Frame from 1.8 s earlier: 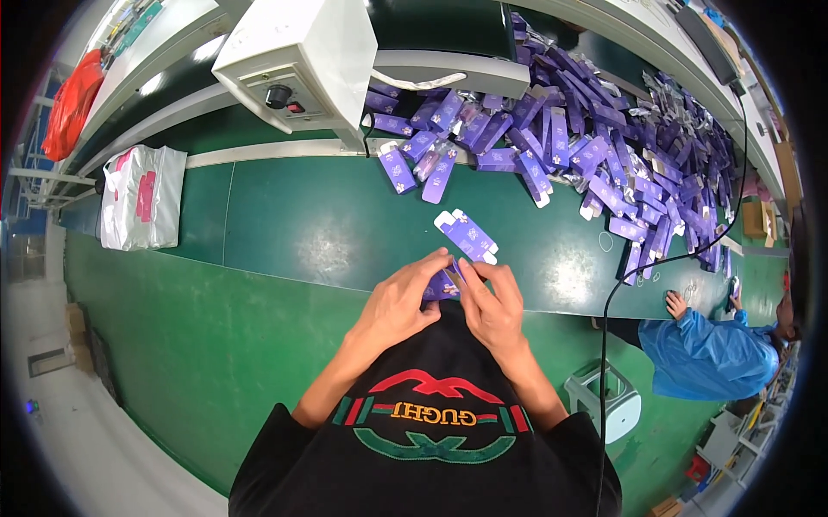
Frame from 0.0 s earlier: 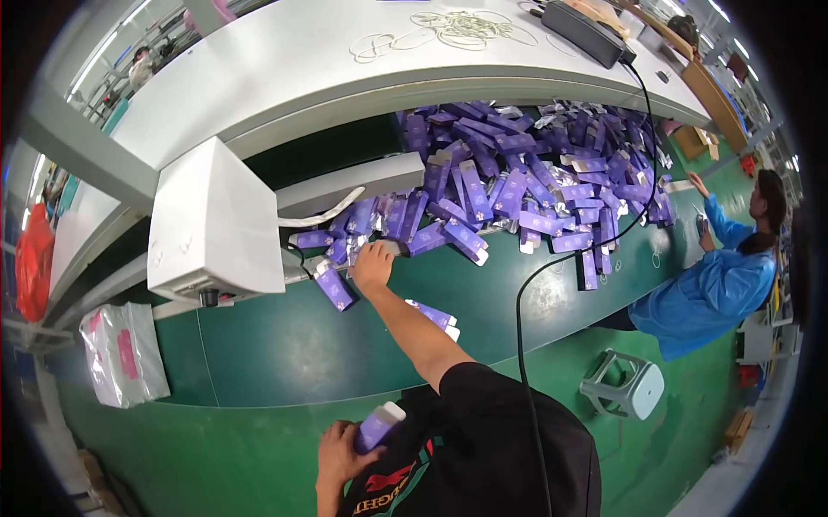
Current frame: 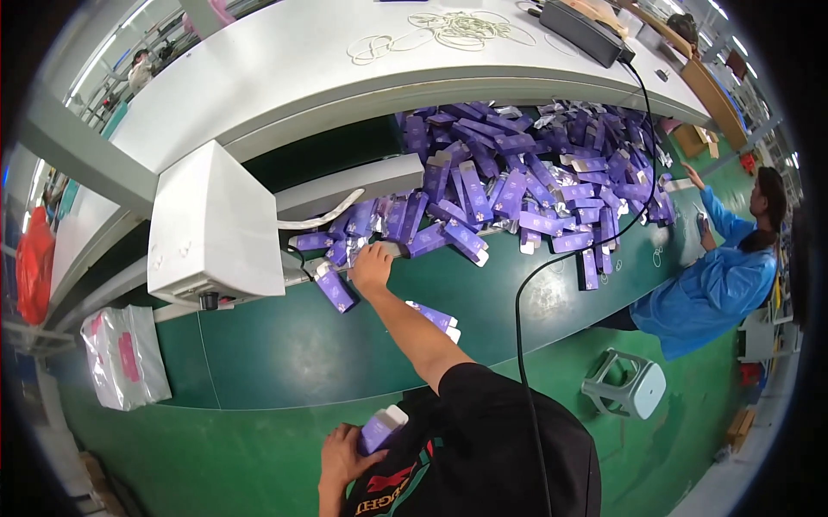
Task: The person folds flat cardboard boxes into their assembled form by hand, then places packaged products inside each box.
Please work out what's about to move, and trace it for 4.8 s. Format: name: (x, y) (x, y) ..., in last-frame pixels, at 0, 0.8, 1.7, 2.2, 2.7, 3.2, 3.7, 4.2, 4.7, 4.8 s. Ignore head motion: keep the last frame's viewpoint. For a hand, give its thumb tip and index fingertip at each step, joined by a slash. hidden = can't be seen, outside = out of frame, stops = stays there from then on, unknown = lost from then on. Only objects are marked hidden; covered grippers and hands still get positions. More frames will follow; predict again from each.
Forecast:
purple cardboard box: (380, 430) (332, 388) (383, 357) (395, 366) (389, 372) (391, 386) (398, 391) (408, 381) (407, 375) (408, 367)
purple product in foil pouch: (383, 251) (397, 303) (451, 323) (449, 320) (439, 345) (453, 353) (448, 344) (449, 341) (423, 341) (419, 341)
left hand: (381, 450)/(361, 425) (351, 401)/(314, 366) (389, 371)/(372, 334) (401, 380)/(386, 339) (402, 383)/(378, 351) (401, 395)/(418, 371) (407, 395)/(401, 365) (402, 393)/(395, 355) (414, 379)/(398, 341) (417, 374)/(397, 339)
right hand: (351, 267)/(370, 248) (407, 306)/(395, 305) (452, 357)/(450, 317) (449, 339)/(450, 315) (450, 349)/(445, 324) (458, 358)/(450, 327) (455, 352)/(451, 319) (447, 362)/(447, 337) (420, 372)/(420, 352) (418, 378)/(418, 355)

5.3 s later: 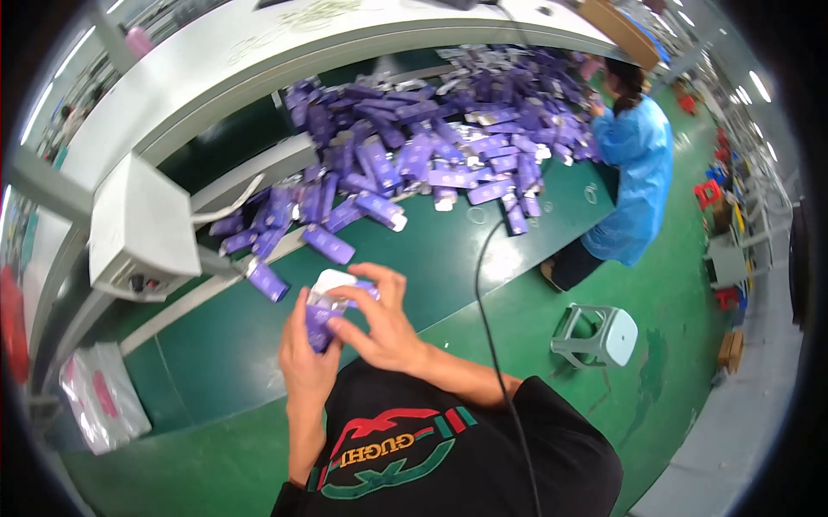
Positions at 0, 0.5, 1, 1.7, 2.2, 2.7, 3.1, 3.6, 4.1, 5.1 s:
purple cardboard box: (322, 321) (333, 325) (341, 339) (339, 336) (347, 353) (388, 296) hidden hidden hidden hidden
purple cardboard box: (303, 306) (303, 306) (303, 306) (303, 306) (303, 306) (303, 306) (327, 291) (276, 319) (199, 320) (136, 356)
left hand: (339, 328)/(306, 290) (354, 332)/(319, 301) (353, 346)/(335, 317) (354, 356)/(323, 314) (348, 346)/(331, 317) (349, 350)/(333, 331) (349, 372)/(336, 360) (337, 327)/(313, 322) (342, 314)/(315, 302) (327, 341)/(306, 326)
right hand: (337, 322)/(337, 293) (348, 325)/(344, 302) (352, 326)/(353, 316) (350, 330)/(346, 314) (355, 327)/(351, 307) (386, 291)/(389, 285) (376, 285)/(383, 262) (348, 339)/(354, 326) (339, 349)/(335, 333) (329, 297)/(316, 293)

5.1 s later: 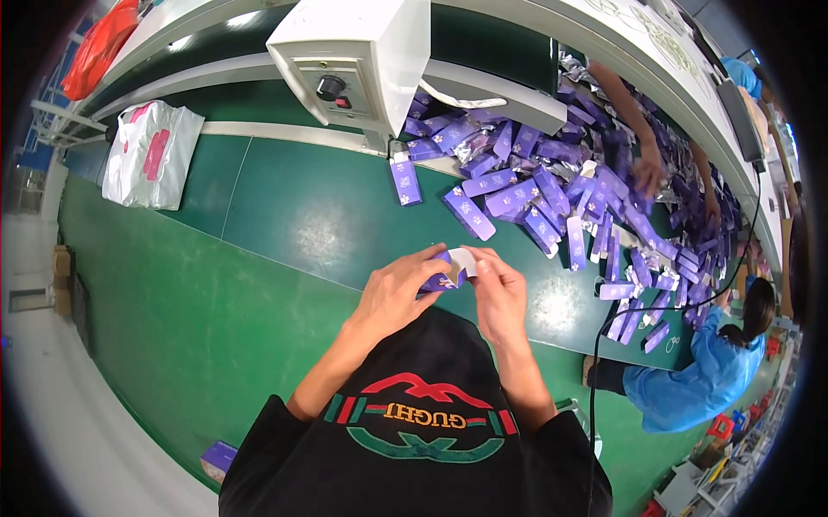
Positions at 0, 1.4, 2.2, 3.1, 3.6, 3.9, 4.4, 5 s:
purple cardboard box: (446, 271) (419, 278) (337, 220) (447, 262) (450, 291) (448, 295) (459, 303) (464, 297)
purple product in foil pouch: hidden hidden hidden (505, 263) (505, 259) (524, 270) (511, 282) (541, 274)
left hand: (439, 287)/(442, 265) (426, 316)/(445, 267) (385, 279)/(355, 246) (438, 274)/(446, 230) (440, 289)/(460, 247) (444, 288)/(465, 252) (439, 282)/(478, 265) (441, 287)/(447, 240)
right hand: (482, 260)/(470, 244) (438, 260)/(448, 223) (476, 150)/(474, 143) (508, 273)/(528, 242) (505, 269)/(522, 239) (534, 281)/(555, 255) (518, 304)/(540, 268) (543, 289)/(568, 266)

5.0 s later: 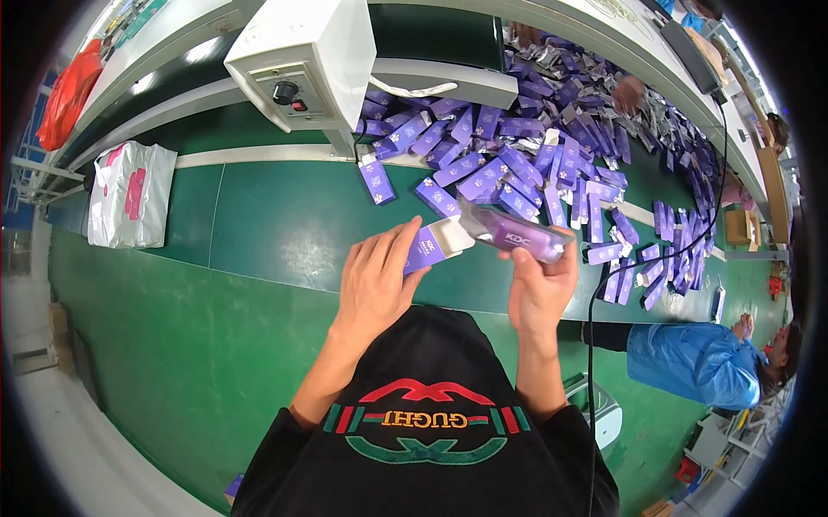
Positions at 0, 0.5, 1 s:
purple product in foil pouch: (515, 235) (484, 239) (485, 236)
left hand: (421, 269)/(418, 219) (422, 269)/(428, 224) (442, 277)/(443, 230)
right hand: (520, 248)/(541, 223) (478, 251)/(492, 226) (482, 243)/(492, 224)

